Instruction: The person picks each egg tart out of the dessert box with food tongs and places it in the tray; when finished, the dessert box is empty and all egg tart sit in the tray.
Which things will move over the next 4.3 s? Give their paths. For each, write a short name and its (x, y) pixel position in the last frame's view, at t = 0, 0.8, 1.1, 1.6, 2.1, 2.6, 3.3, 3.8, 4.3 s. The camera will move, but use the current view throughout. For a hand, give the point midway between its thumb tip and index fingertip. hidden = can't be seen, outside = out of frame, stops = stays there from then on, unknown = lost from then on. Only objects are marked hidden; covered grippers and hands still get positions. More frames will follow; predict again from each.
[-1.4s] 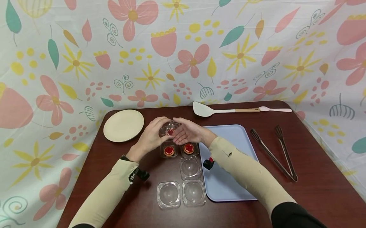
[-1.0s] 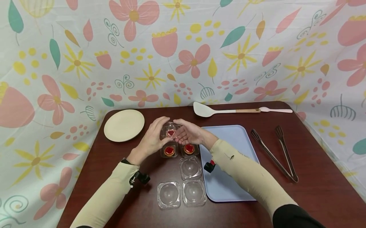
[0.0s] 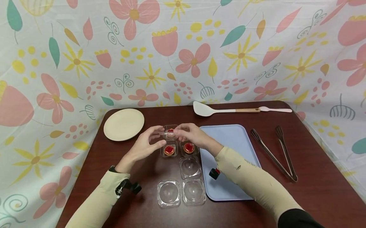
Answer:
clear plastic domed lid: (168, 136) (168, 147) (167, 154) (167, 162) (166, 166) (167, 168) stops
left hand: (171, 135) (170, 147) (169, 155) (169, 162) (170, 166) (170, 168) stops
right hand: (180, 133) (178, 146) (176, 153) (175, 162) (175, 166) (175, 168) stops

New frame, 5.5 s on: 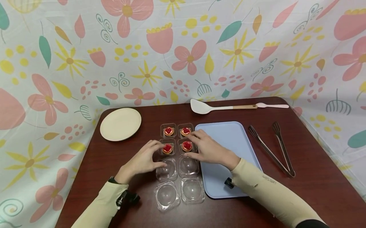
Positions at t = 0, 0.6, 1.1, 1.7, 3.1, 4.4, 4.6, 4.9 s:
metal food tongs: (274, 149) (274, 149) (274, 149) (274, 149) (275, 148) (264, 138) (257, 137) (246, 135)
left hand: (172, 156) (181, 150) (186, 148) (189, 147) stops
right hand: (191, 146) (213, 134) (235, 132) (253, 135) (282, 149) (269, 138) (262, 136) (253, 134)

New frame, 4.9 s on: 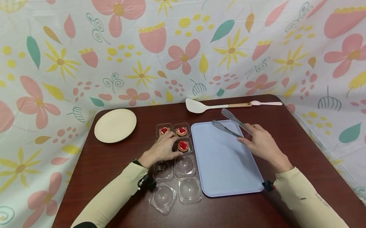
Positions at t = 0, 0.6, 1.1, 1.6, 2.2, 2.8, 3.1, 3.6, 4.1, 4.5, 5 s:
metal food tongs: (241, 133) (226, 136) (217, 141) (208, 144) (205, 145) (203, 146) (203, 146) (204, 146) (206, 145) (208, 143) (216, 140)
egg tart with red topping: (183, 146) (183, 146) (183, 146) (183, 146) (183, 146) (184, 146) (185, 146) (184, 146) (186, 145) (188, 142) (194, 138)
right hand: (247, 132) (230, 137) (219, 142) (213, 145) (210, 146) (208, 148) (209, 149) (209, 149) (209, 147) (212, 145) (218, 142)

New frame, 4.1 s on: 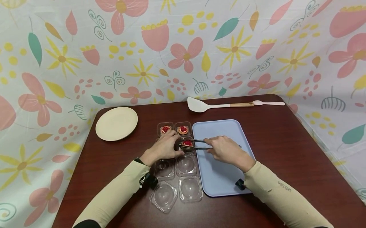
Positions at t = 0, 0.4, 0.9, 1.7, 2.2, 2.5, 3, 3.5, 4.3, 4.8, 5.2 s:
metal food tongs: (208, 145) (210, 143) (218, 140) (231, 140) (237, 142) (239, 143) (239, 144) (239, 144) (239, 144) (236, 142) (230, 139)
egg tart with red topping: (188, 144) (189, 142) (196, 137) (209, 135) (214, 135) (217, 136) (218, 137) (217, 139) (216, 142) stops
right hand: (211, 147) (214, 145) (220, 142) (234, 142) (240, 144) (242, 144) (242, 145) (242, 147) (242, 146) (238, 142) (233, 139)

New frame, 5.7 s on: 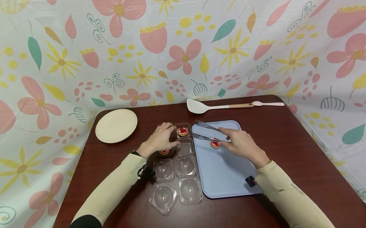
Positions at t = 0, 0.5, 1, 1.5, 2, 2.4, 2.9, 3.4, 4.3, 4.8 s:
metal food tongs: (222, 136) (214, 133) (208, 132) (205, 131) (204, 131) stops
right hand: (224, 136) (216, 133) (210, 132) (207, 132) stops

